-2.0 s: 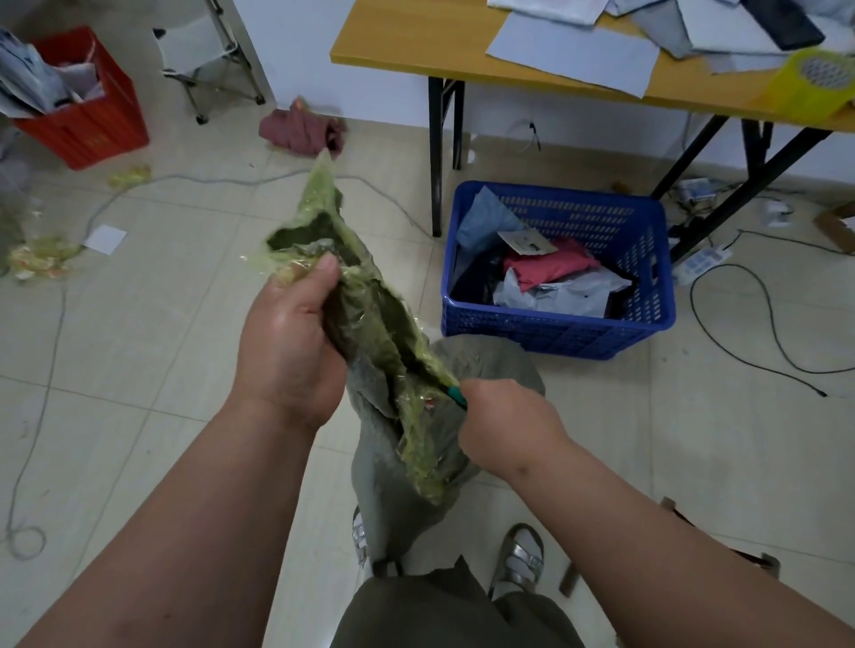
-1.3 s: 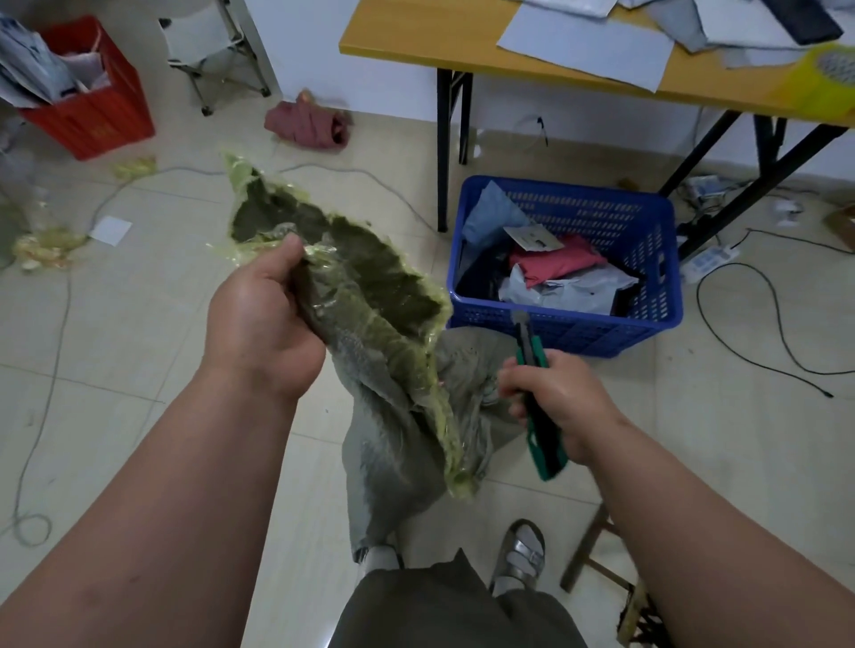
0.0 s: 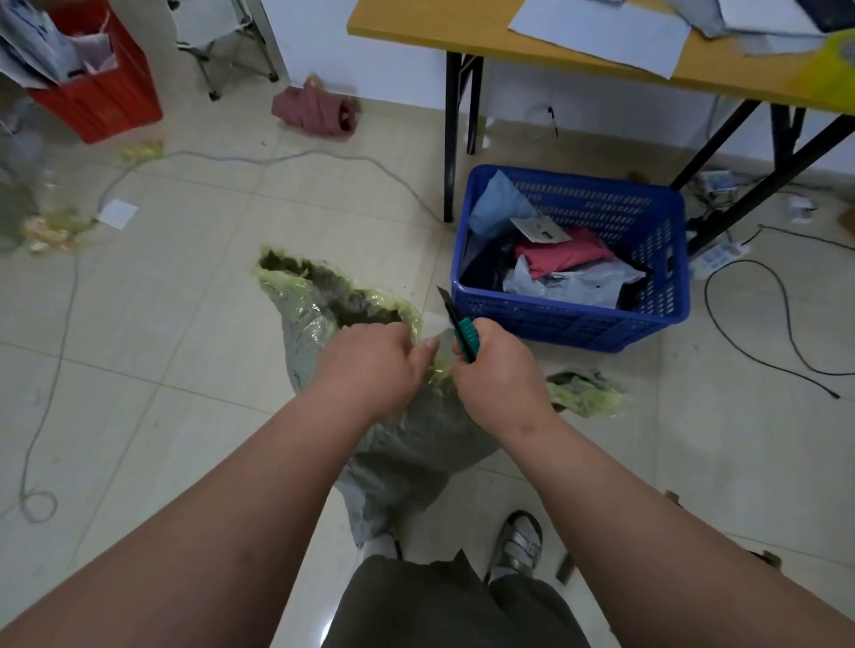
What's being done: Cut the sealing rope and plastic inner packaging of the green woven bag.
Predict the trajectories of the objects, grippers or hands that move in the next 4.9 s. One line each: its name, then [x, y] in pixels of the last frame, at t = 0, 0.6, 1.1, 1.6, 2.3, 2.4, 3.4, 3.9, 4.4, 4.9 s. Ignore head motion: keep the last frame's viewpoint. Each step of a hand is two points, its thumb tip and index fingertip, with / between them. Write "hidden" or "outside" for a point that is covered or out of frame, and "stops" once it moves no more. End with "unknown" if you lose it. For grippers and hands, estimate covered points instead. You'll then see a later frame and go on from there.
green woven bag: [407, 430] [423, 421] [430, 428] [431, 431] [434, 430] [433, 430] [426, 430] [429, 427] [434, 431] [422, 423]
green and black utility knife: [469, 341] [493, 387] [459, 388] [445, 375] [491, 408] [497, 396] [534, 399] [481, 373] [538, 406] [515, 389]
left hand: [433, 332]/[400, 361] [399, 321]/[394, 353] [404, 319]/[403, 354] [416, 310]/[414, 344] [371, 315]/[375, 350] [373, 305]/[376, 344] [359, 300]/[372, 323] [379, 279]/[394, 308] [358, 306]/[375, 316] [383, 294]/[396, 297]
right hand: [459, 349]/[456, 347] [494, 394]/[480, 380] [489, 396]/[460, 384] [471, 389]/[452, 383] [505, 418]/[484, 411] [511, 408]/[490, 399] [552, 410]/[534, 408] [504, 388]/[488, 386] [552, 416]/[536, 416] [476, 389]/[480, 351]

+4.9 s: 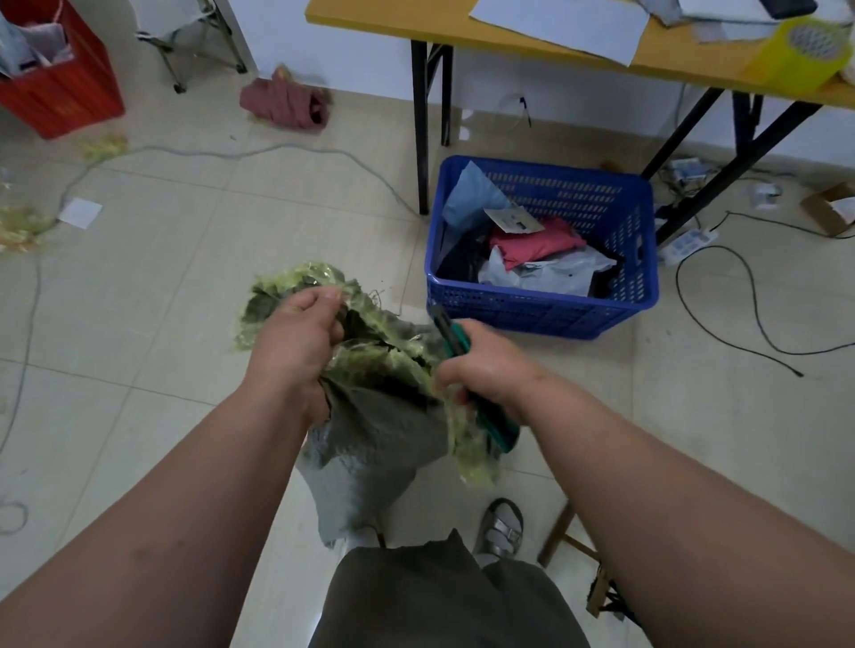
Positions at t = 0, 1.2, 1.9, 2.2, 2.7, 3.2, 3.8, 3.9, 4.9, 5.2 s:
green woven bag: [381, 414] [411, 408] [414, 404] [406, 403] [410, 418] [409, 428] [405, 426] [413, 425] [411, 425] [408, 417]
green and black utility knife: [474, 377] [493, 358] [514, 339] [482, 376] [464, 384] [455, 387] [457, 402] [486, 426] [475, 373] [530, 407]
left hand: [337, 285]/[349, 288] [431, 365]/[434, 339] [460, 337]/[427, 347] [416, 320]/[418, 326] [418, 355]/[440, 303] [428, 373]/[434, 316] [402, 379]/[413, 306] [406, 392]/[417, 315] [394, 374]/[411, 291] [378, 368]/[391, 285]
right hand: [435, 378]/[440, 340] [446, 347]/[464, 341] [483, 320]/[489, 312] [479, 385]/[470, 364] [477, 389]/[460, 378] [478, 405]/[459, 389] [476, 421]/[456, 401] [499, 441]/[473, 423] [481, 388]/[464, 367] [536, 414]/[516, 406]

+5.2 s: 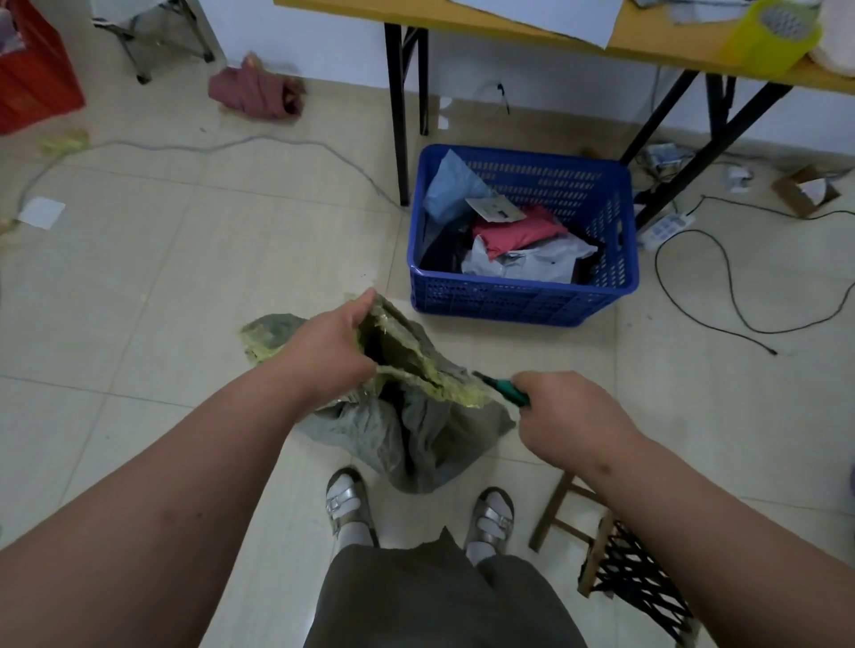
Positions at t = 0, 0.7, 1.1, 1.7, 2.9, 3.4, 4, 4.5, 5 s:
green woven bag: [394, 412] [390, 406] [390, 409] [383, 403] [407, 398] [399, 399] [394, 419] [407, 398] [407, 399]
green and black utility knife: [517, 395] [522, 392] [552, 405] [541, 366] [491, 318] [509, 363] [454, 376] [467, 420] [530, 424]
left hand: [362, 363]/[372, 277] [351, 362]/[357, 276] [341, 362]/[344, 278] [332, 356]/[345, 274] [433, 367]/[427, 344] [422, 361]/[418, 363] [407, 390]/[436, 334] [390, 391]/[396, 374] [393, 389]/[389, 385]
right hand: [524, 402]/[503, 395] [537, 404]/[515, 394] [568, 407]/[551, 402] [534, 381]/[532, 378] [441, 290]/[459, 296] [488, 354]/[478, 332] [475, 382]/[459, 384] [502, 426]/[497, 438] [550, 430]/[541, 435]

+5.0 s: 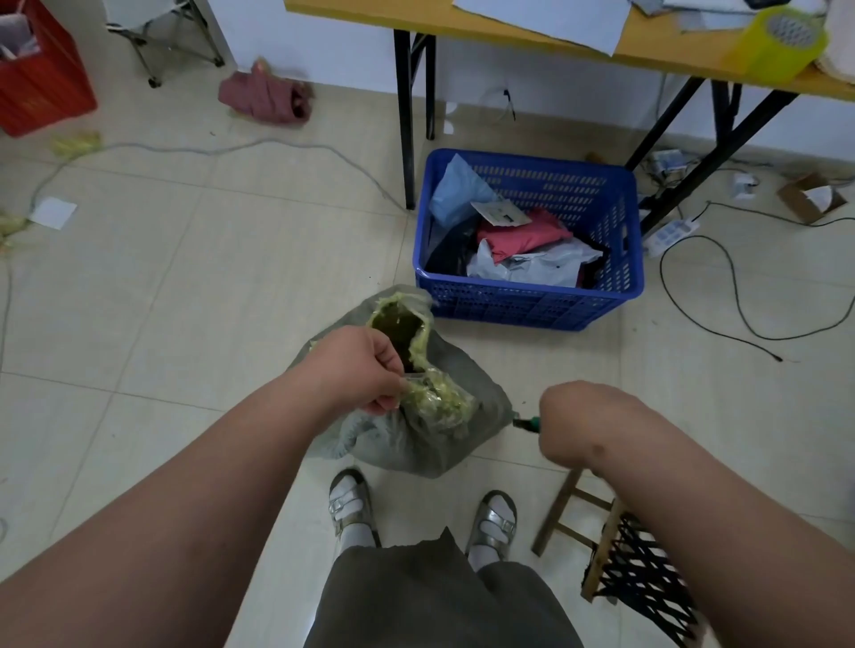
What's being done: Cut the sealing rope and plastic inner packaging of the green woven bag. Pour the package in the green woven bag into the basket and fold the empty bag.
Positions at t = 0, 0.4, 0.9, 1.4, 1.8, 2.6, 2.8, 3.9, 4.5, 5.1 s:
green woven bag: [414, 398] [409, 396] [413, 393] [414, 382] [414, 373] [434, 365] [439, 350] [630, 200] [668, 141] [584, 145]
green and black utility knife: [536, 425] [535, 410] [483, 360] [533, 349] [556, 360] [525, 318] [521, 346] [835, 44] [737, 191] [713, 38]
left hand: [401, 388]/[396, 384] [392, 356]/[390, 359] [405, 340]/[406, 342] [406, 335]/[409, 337] [393, 325]/[394, 326] [446, 303]/[445, 304] [496, 247]/[497, 246] [576, 207]/[596, 213] outside [569, 241]/[551, 224]
right hand: [555, 431]/[547, 435] [547, 418]/[540, 418] [505, 376]/[497, 374] [546, 362]/[537, 364] [534, 342]/[525, 345] [493, 331]/[502, 295] [471, 351]/[490, 300] outside [694, 187]/[692, 190] outside/[694, 4]

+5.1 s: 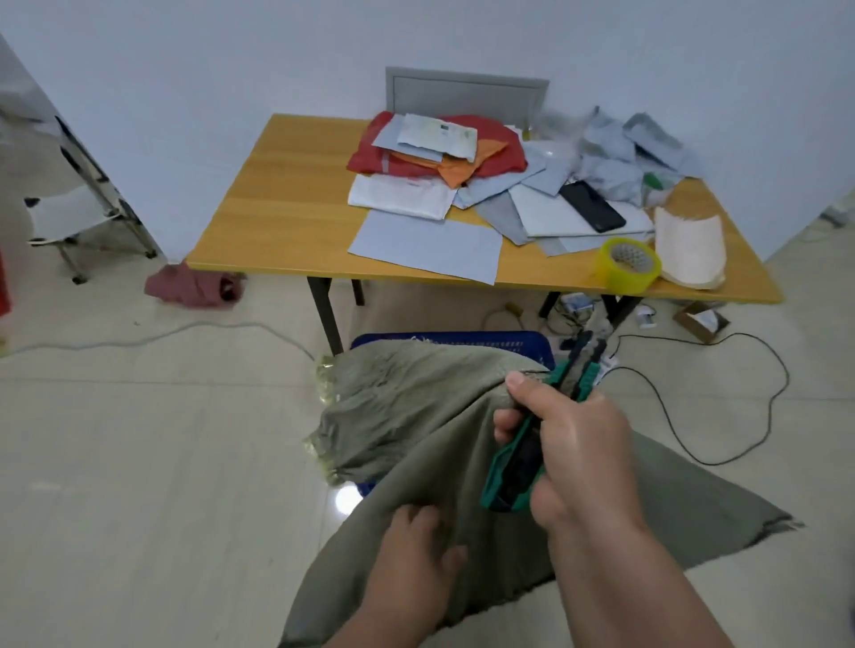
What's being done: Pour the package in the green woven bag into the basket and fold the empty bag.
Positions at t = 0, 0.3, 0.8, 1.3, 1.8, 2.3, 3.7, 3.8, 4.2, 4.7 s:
green woven bag: [461, 468] [512, 435] [552, 357] [508, 346] [494, 344] [497, 319] [493, 303] [515, 280] [517, 302] [529, 221]
green and black utility knife: [545, 417] [637, 359] [585, 408] [585, 325] [552, 313] [615, 301] [635, 269] [698, 183] [661, 225] [726, 115]
left hand: [471, 543]/[453, 510] [486, 493]/[481, 507] [538, 315]/[537, 335] [496, 416]/[458, 380] [423, 316]/[433, 316] [460, 212]/[429, 220] [454, 204]/[466, 227] [454, 148]/[473, 183] [485, 171]/[504, 187] [484, 41]/[525, 46]
right hand: [509, 377]/[521, 381] [604, 319]/[615, 330] [541, 418]/[552, 354] [546, 335]/[555, 336] [530, 328]/[526, 298] [589, 306]/[593, 309] [591, 266]/[605, 259] [644, 181]/[661, 176] [621, 221]/[630, 217] [676, 108]/[691, 108]

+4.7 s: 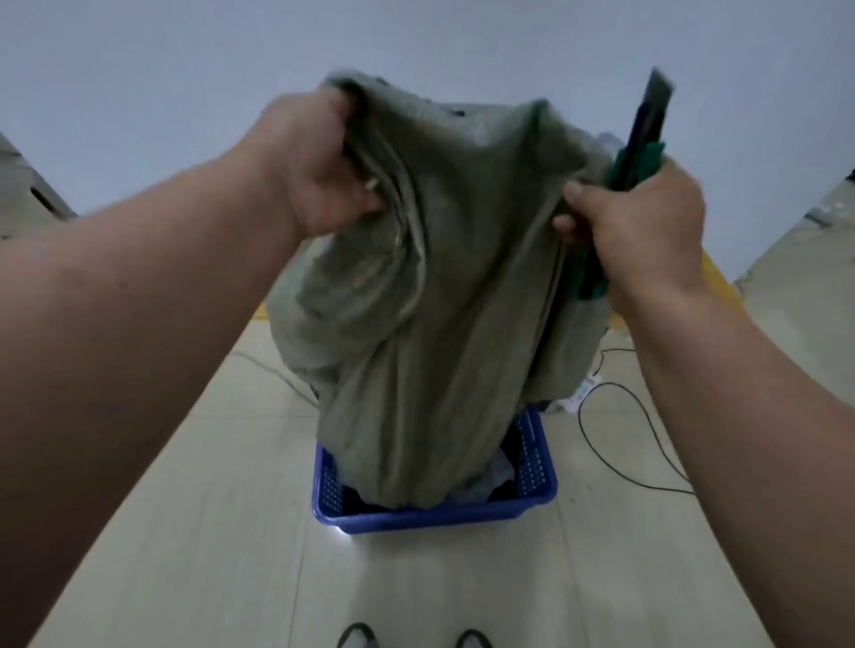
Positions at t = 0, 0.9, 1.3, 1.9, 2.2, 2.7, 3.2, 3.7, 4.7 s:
green woven bag: [434, 294] [407, 382] [403, 371] [424, 400] [425, 397] [441, 381] [452, 312] [423, 324] [420, 474]
green and black utility knife: [621, 187] [547, 387] [524, 357] [607, 276] [556, 306] [583, 262] [610, 188] [649, 111] [496, 323]
left hand: [369, 118]/[408, 124] [322, 263]/[355, 258] [310, 200]/[369, 202] [282, 406]/[276, 371] [276, 314]/[310, 323] [359, 260]/[386, 277] [358, 114]/[384, 142] [278, 100]/[309, 124] [381, 224]/[407, 275]
right hand: [572, 179]/[587, 179] [509, 381]/[501, 375] [499, 386]/[477, 303] [578, 262]/[583, 274] [531, 272]/[527, 280] [546, 233]/[549, 234] [569, 153]/[582, 171] [604, 62]/[624, 98] [425, 267]/[455, 313]

